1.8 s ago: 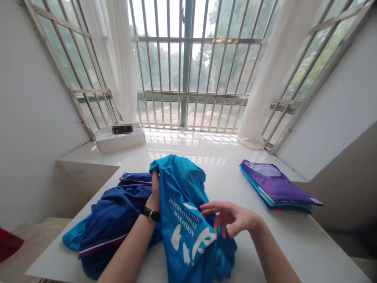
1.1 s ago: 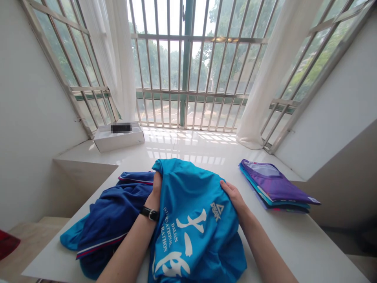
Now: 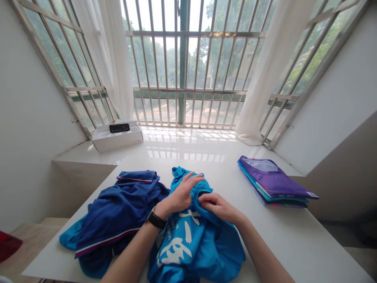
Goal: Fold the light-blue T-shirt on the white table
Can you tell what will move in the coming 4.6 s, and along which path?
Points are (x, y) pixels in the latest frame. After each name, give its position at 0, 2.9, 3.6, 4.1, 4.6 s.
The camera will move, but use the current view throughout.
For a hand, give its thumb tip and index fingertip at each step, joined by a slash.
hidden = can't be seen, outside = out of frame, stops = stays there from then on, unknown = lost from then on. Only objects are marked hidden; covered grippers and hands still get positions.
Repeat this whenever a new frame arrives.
light-blue marathon T-shirt: (194, 232) (173, 277) hidden (212, 241) (204, 236)
left hand: (189, 195)/(205, 181) outside/(132, 279) outside/(125, 277) (164, 150)/(168, 146) (187, 205)/(186, 193)
right hand: (199, 203)/(198, 210) (236, 210)/(231, 211) unknown

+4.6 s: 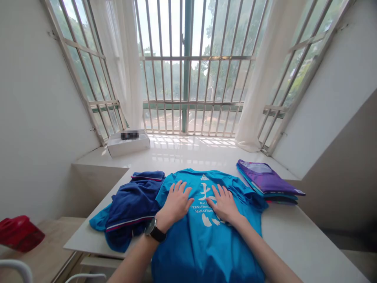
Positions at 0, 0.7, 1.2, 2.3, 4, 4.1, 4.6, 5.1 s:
light-blue marathon T-shirt: (206, 226) (206, 219) (206, 214) (201, 217) stops
left hand: (192, 198)/(191, 189) (150, 198)/(151, 187) (168, 188)/(168, 179) (158, 162)/(161, 156) unknown

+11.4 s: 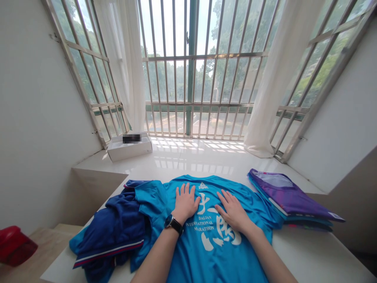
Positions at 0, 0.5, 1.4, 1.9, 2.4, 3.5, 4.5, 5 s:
light-blue marathon T-shirt: (207, 239) (207, 239) (207, 239) (207, 239) (207, 239) (202, 236) (205, 247) (204, 250)

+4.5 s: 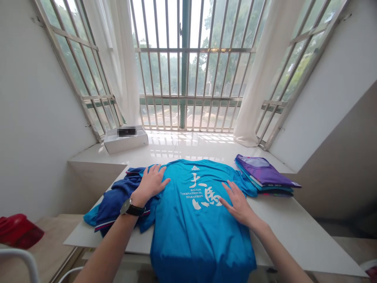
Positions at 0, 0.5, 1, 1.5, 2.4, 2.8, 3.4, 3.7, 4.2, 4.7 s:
left hand: (168, 179)/(165, 168) (152, 189)/(149, 180) (142, 171)/(147, 169) (170, 182)/(172, 175) (194, 186)/(190, 173) (194, 186)/(191, 176) (197, 191)/(192, 180) (197, 193)/(193, 181) stops
right hand: (220, 198)/(222, 184) (222, 209)/(225, 194) (223, 209)/(226, 194) (236, 198)/(233, 192) (243, 190)/(246, 186) (239, 193)/(240, 192) (241, 201)/(249, 192) (241, 194)/(244, 187) (238, 183)/(236, 183) unknown

